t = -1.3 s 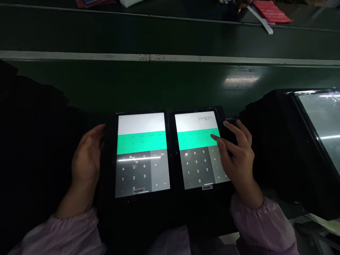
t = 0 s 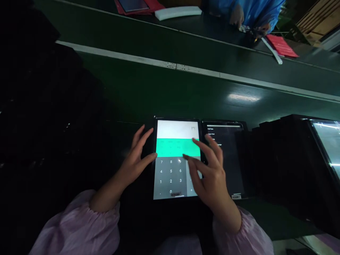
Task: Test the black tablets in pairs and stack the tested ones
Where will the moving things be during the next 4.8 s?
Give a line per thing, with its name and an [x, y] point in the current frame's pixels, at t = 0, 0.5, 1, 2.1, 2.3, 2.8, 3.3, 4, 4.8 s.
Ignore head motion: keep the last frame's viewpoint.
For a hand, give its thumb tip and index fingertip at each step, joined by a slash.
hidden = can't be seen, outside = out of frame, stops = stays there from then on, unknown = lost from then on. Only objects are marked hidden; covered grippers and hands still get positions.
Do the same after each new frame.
left hand: [155, 148]/[153, 129] [161, 155]/[153, 128] [158, 150]/[153, 129] [158, 132]/[154, 120] [153, 133]/[148, 122] [146, 133]/[146, 124] [145, 136]/[146, 123] [150, 129]/[150, 119] [147, 133]/[145, 117]
right hand: [190, 159]/[181, 155] [195, 155]/[186, 152] [196, 151]/[189, 148] [251, 146]/[246, 144] [250, 147]/[245, 146] [217, 170]/[205, 165] [237, 157]/[225, 157] [223, 146]/[218, 137] [229, 153]/[219, 149]

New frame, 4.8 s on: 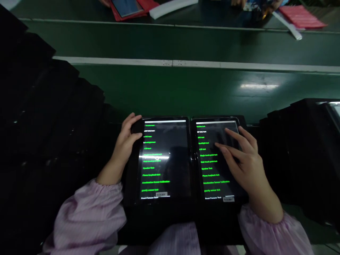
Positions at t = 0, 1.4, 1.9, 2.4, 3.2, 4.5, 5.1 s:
black tray with two tablets: hidden hidden [78, 180] [193, 173] [194, 158] stops

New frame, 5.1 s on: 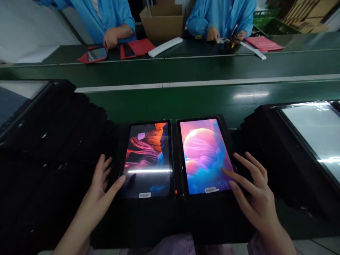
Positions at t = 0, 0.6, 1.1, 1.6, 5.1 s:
left hand: [123, 170]/[98, 152] [124, 180]/[106, 158] [129, 168]/[101, 150] [126, 180]/[105, 155] [118, 141]/[123, 138]
right hand: [231, 178]/[220, 169] [212, 192]/[202, 193] [216, 179]/[206, 174] [211, 187]/[200, 186] [218, 147]/[211, 146]

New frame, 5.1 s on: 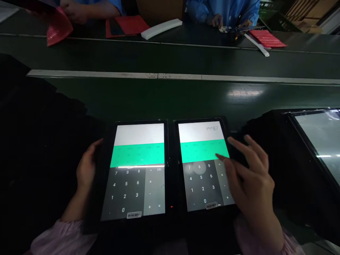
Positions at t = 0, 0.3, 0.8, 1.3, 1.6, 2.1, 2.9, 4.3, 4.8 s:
left hand: [99, 144]/[106, 139] [98, 144]/[106, 139] [98, 145]/[105, 138] [91, 151]/[104, 140] [103, 160]/[105, 141] [109, 162]/[111, 143] [107, 162]/[110, 144] [110, 126]/[118, 121] [110, 141]/[117, 119]
right hand: [224, 160]/[214, 157] [227, 154]/[217, 148] [222, 158]/[211, 150] [145, 169]/[142, 155] [150, 165]/[146, 153] [127, 184]/[119, 174] [152, 163]/[149, 151] [227, 185]/[208, 171] [217, 180]/[200, 176]

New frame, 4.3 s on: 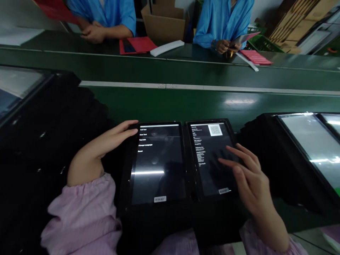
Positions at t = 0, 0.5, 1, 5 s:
left hand: [139, 124]/[139, 122] [136, 137]/[136, 121] [142, 130]/[134, 118] unknown
right hand: [234, 165]/[217, 159] [225, 163]/[211, 163] [214, 144]/[207, 136] [257, 155]/[247, 145]

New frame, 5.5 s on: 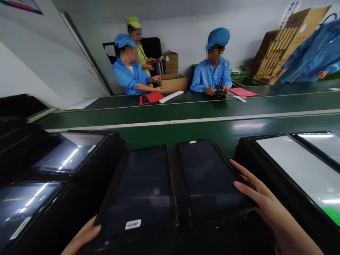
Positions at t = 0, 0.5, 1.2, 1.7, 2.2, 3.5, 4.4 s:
black tray with two tablets: [174, 188] [182, 183] [183, 182] [183, 183] [182, 179] stops
right hand: [233, 177]/[226, 160] [217, 158]/[219, 151] [224, 154]/[221, 150] [236, 181]/[225, 166] [243, 213]/[228, 214] [233, 199]/[219, 187] [210, 213]/[199, 208]

